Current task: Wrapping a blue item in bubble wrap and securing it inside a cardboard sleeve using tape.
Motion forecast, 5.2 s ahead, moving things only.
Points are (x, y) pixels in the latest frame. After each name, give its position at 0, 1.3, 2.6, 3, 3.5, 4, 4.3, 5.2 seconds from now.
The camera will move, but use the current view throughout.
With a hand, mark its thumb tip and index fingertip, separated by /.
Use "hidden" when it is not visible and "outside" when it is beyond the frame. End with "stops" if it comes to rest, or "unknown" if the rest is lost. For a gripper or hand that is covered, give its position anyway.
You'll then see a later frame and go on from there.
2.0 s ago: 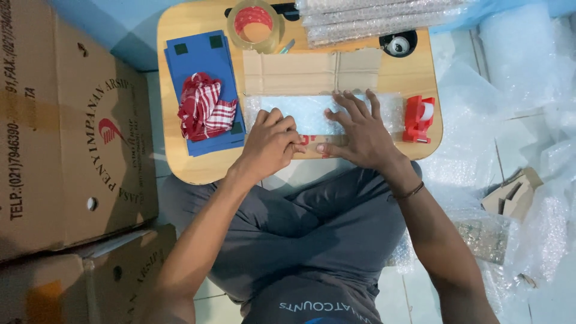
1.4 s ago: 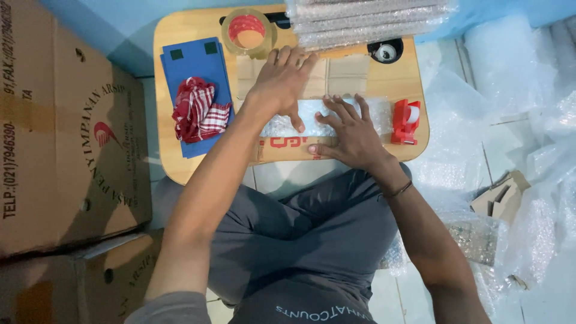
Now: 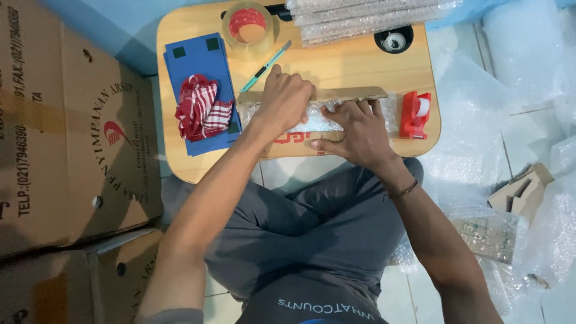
left hand: (305, 121)/(304, 103) (326, 146)/(317, 98) (312, 164)/(314, 103) (314, 162)/(315, 102) (314, 160)/(316, 102) (310, 168)/(309, 92) (311, 163)/(309, 92) (321, 163)/(311, 100)
right hand: (314, 145)/(323, 112) (321, 131)/(342, 104) (321, 163)/(324, 99) (322, 162)/(323, 103) (324, 161)/(322, 106) (324, 164)/(323, 106) (322, 162)/(325, 105) (318, 138)/(321, 106)

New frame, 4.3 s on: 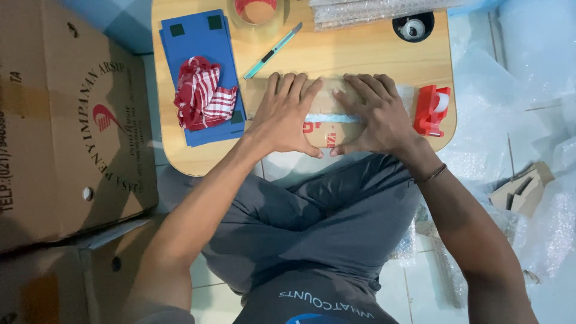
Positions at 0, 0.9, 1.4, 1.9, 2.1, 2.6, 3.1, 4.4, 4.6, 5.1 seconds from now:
left hand: (318, 157)/(320, 82) (329, 158)/(321, 91) (333, 140)/(323, 90) (331, 129)/(323, 88) (332, 129)/(322, 88) (334, 131)/(323, 90) stops
right hand: (330, 157)/(336, 96) (327, 132)/(331, 98) (324, 129)/(330, 98) (340, 126)/(346, 116) (358, 145)/(339, 164) (366, 135)/(346, 156) (381, 137)/(364, 160) (384, 144)/(360, 164) (347, 145)/(333, 166) (348, 141)/(335, 165)

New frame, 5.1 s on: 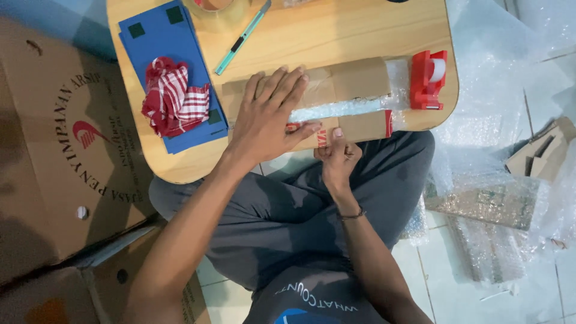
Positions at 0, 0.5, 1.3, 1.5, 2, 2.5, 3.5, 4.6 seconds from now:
brown cardboard sleeve with red print: (309, 104) (308, 105) (308, 107) (309, 108) (311, 104) (316, 103) (317, 109) (314, 119)
bubble-wrapped light blue item: (317, 112) (317, 113) (317, 113) (318, 114) (320, 110) (325, 109) (326, 115) (323, 125)
left hand: (319, 125)/(309, 79) (320, 128)/(308, 79) (320, 129)/(306, 80) (322, 130)/(306, 82) (326, 126)/(310, 81) (333, 126)/(312, 81) (329, 132)/(315, 85) (324, 144)/(316, 92)
right hand: (340, 129)/(329, 156) (367, 125)/(354, 149) (276, 152)/(270, 167) (277, 149)/(269, 166) (272, 148)/(267, 170) (254, 154)/(265, 179) (277, 147)/(272, 176) (354, 105)/(363, 123)

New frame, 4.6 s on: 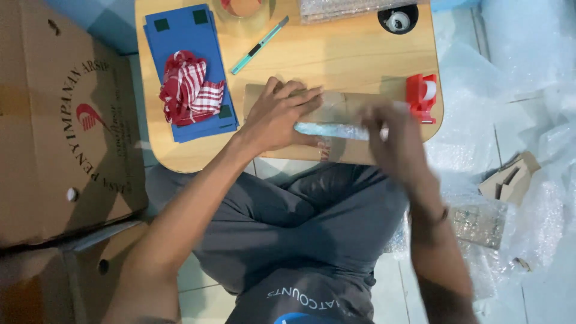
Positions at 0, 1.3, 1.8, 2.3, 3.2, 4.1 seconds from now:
left hand: (328, 146)/(323, 100) (328, 139)/(312, 80) (327, 142)/(312, 84) (330, 143)/(314, 87) (326, 147)/(312, 85) (330, 143)/(291, 74)
right hand: (358, 112)/(364, 129) (362, 94)/(358, 93) (360, 95)/(355, 91) (358, 98)/(350, 100) (373, 101)/(366, 104) (304, 86)/(317, 81)

